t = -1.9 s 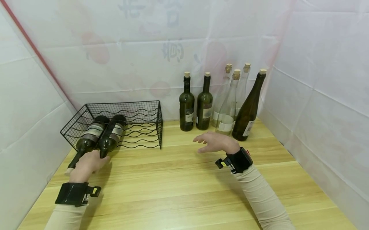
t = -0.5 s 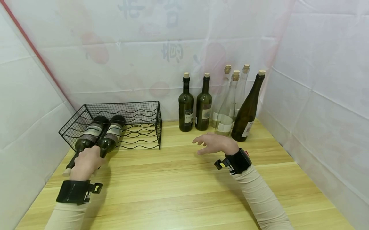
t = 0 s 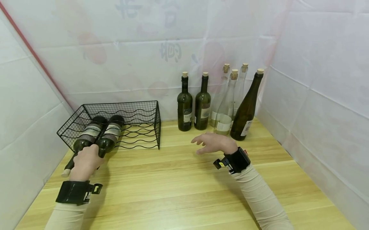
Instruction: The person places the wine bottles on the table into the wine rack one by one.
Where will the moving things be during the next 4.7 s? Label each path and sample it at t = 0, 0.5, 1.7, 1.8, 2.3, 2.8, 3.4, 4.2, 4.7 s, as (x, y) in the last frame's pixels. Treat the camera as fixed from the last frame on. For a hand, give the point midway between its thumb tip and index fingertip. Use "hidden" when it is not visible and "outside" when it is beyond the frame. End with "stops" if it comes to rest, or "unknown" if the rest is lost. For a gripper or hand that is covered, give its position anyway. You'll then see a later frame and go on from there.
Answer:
left hand: (99, 160) (99, 162) (99, 159) (99, 160) (100, 162) (106, 152) (143, 159) (149, 164) (150, 165)
right hand: (196, 149) (196, 149) (196, 149) (196, 149) (203, 143) (223, 128) (233, 115) (225, 123) (218, 127)

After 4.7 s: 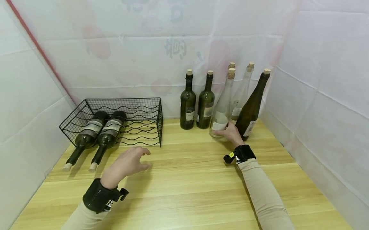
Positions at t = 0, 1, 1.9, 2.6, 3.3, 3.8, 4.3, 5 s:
clear glass bottle with white label: (223, 108) (208, 113) (191, 135) (182, 151) (179, 157) (176, 159) (176, 157) (160, 158)
left hand: (151, 163) (150, 162) (149, 156) (152, 157) (153, 162) (153, 168) (150, 167) (126, 165)
right hand: (221, 126) (217, 136) (220, 144) (213, 155) (206, 158) (203, 157) (202, 155) (201, 145)

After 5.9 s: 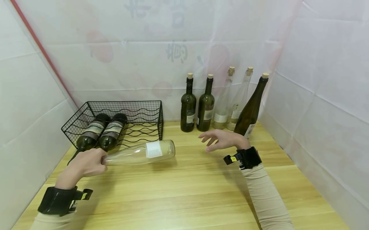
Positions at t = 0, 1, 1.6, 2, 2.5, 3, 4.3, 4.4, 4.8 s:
clear glass bottle with white label: (136, 155) (118, 152) (122, 146) (124, 146) (127, 142) (128, 140) (127, 139) (127, 139) (130, 139)
left hand: (99, 167) (77, 170) (90, 170) (96, 171) (106, 166) (113, 165) (119, 160) (120, 159) (125, 162)

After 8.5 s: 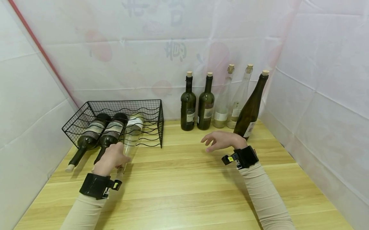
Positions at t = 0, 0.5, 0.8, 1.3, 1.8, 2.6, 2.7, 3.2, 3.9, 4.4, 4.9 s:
left hand: (126, 159) (126, 159) (125, 160) (126, 157) (151, 159) (161, 169) (161, 169) unknown
right hand: (206, 148) (206, 148) (209, 146) (233, 138) (254, 138) (249, 132) (249, 132) (247, 134) (247, 135) (244, 135) (242, 134)

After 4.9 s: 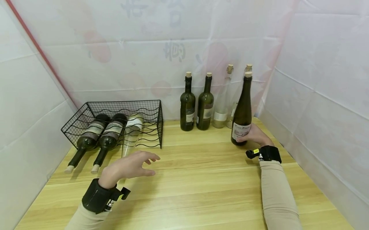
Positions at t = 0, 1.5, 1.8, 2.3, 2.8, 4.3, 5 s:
tall tapered dark olive bottle: (243, 113) (190, 148) (187, 151) (185, 152) (178, 154) (135, 158) (121, 163)
left hand: (159, 169) (160, 161) (167, 167) (165, 172) (154, 173) (108, 178) (91, 189)
right hand: (241, 134) (218, 138) (213, 140) (209, 142) (203, 147) (201, 139) (202, 138)

